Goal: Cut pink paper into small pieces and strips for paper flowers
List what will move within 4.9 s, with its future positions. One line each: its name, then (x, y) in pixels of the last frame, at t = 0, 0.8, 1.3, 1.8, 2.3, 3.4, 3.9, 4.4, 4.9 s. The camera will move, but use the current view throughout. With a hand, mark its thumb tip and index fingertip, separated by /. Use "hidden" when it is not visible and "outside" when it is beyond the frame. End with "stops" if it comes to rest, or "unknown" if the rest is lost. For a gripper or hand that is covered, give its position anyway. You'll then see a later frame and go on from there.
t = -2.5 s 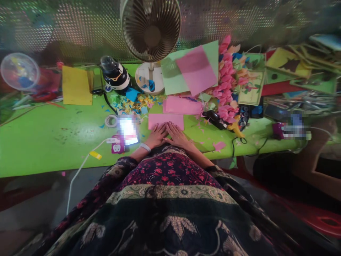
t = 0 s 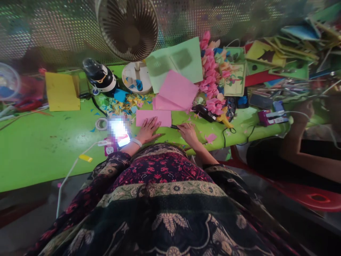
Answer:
folded pink paper: (154, 118) (157, 119) (159, 120) (159, 119) (159, 119) (163, 119) stops
black and yellow utility knife: (178, 128) (178, 129) (179, 130) (178, 130) (174, 130) (173, 130) (170, 130) (169, 131) (165, 131)
right hand: (180, 131)/(176, 127) (180, 133)/(175, 127) (181, 133)/(177, 128) (179, 133)/(174, 129) (176, 134)/(172, 129) (174, 133)/(170, 129) (172, 133)/(167, 129) (170, 134)/(165, 131) (166, 134)/(162, 131)

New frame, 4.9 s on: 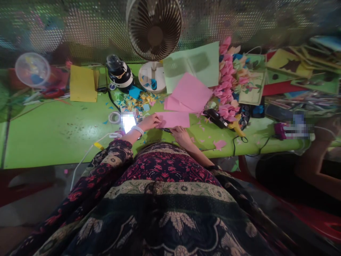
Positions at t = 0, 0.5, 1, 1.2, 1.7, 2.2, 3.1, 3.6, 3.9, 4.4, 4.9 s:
black and yellow utility knife: (173, 132) (167, 139) (170, 139) (170, 139) (170, 139) (170, 139) (176, 133) (174, 133) (171, 132) (167, 137) (174, 132)
left hand: (159, 124)/(161, 124) (158, 125)/(162, 123) (155, 121)/(161, 120) (154, 121)/(161, 120) (158, 124)/(158, 124) (156, 126)/(157, 126) (156, 125)/(157, 125) (157, 124)/(158, 125) (157, 124)/(157, 125) (157, 124)/(157, 125) (168, 125)/(167, 125)
right hand: (174, 135)/(170, 132) (165, 139)/(163, 137) (170, 128)/(171, 124) (168, 129)/(169, 121) (168, 131)/(167, 126) (179, 144)/(175, 140) (179, 138)/(177, 132) (178, 137)/(173, 131) (177, 136)/(171, 131) (174, 140)/(168, 137) (181, 130)/(181, 132)

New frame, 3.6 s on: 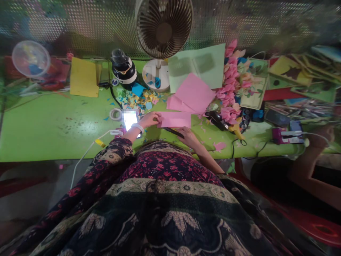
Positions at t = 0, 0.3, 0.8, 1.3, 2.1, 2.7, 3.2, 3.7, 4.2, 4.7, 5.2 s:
black and yellow utility knife: (176, 132) (174, 131) (170, 136) (179, 133) stops
pink paper strip: hidden hidden hidden (182, 127) (195, 126) (201, 132) (205, 128) stops
left hand: (158, 123)/(159, 124) (158, 123)/(159, 124) (159, 122)/(158, 124) (170, 124)/(169, 125) (194, 134)/(184, 134) (197, 138)/(192, 139) (198, 135)/(196, 134) (164, 132)/(168, 122) (161, 123)/(162, 125) (170, 135)/(172, 123) (171, 135)/(171, 122)
right hand: (178, 136)/(174, 130) (177, 135)/(172, 131) (175, 139)/(169, 136) (183, 129)/(182, 131) (198, 125)/(198, 123) (216, 115)/(214, 110) (207, 121)/(203, 114) (184, 127)/(179, 122) (177, 126)/(177, 126) (177, 121)/(181, 126) (179, 121)/(180, 123)

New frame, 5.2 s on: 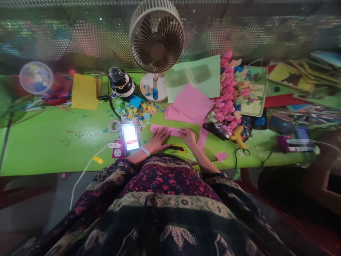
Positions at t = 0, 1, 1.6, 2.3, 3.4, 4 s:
pink paper strip: (202, 139) (202, 139) (202, 139) (202, 139) (200, 148) (202, 138)
left hand: (170, 145)/(170, 132) (169, 144)/(170, 131) (171, 143)/(170, 130) (161, 142)/(158, 127) (161, 141)/(158, 127) (169, 134)/(163, 138)
right hand: (178, 130)/(179, 133) (178, 131)/(179, 131) (178, 130)/(179, 126) (175, 144)/(178, 133) (186, 138)/(191, 143) (170, 134)/(175, 140)

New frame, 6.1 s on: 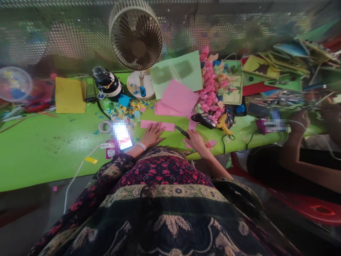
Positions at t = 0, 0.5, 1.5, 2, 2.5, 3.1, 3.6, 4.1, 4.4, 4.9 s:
black and yellow utility knife: (184, 132) (184, 132) (182, 131) (181, 134) (180, 134) (176, 134) (173, 135) (175, 133) (176, 132) (172, 132)
right hand: (187, 138)/(185, 134) (187, 137)/(186, 133) (182, 134)/(179, 130) (183, 136)/(179, 132) (182, 136)/(178, 133) (179, 137)/(175, 133) (176, 138)/(172, 134) (177, 136)/(174, 132) (179, 136)/(175, 131) (176, 136)/(171, 132)

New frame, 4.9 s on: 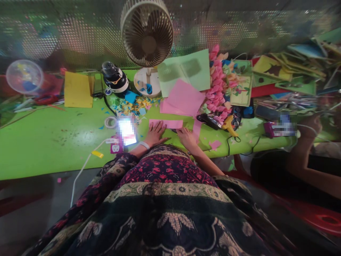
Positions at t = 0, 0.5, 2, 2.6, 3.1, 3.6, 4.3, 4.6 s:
black and yellow utility knife: (176, 131) (174, 131) (168, 131) (170, 131) (168, 130) (167, 133) (186, 129) (186, 130)
left hand: (167, 138)/(166, 125) (168, 138)/(165, 124) (162, 136)/(158, 123) (158, 135)/(157, 124) (159, 135)/(157, 124) (156, 127)/(157, 122) (159, 127)/(158, 123) (160, 127)/(159, 121)
right hand: (180, 135)/(175, 131) (177, 136)/(173, 132) (172, 135)/(168, 131) (173, 133)/(170, 130) (172, 135)/(168, 131) (170, 137)/(167, 133) (189, 136)/(187, 132) (188, 136)/(187, 132)

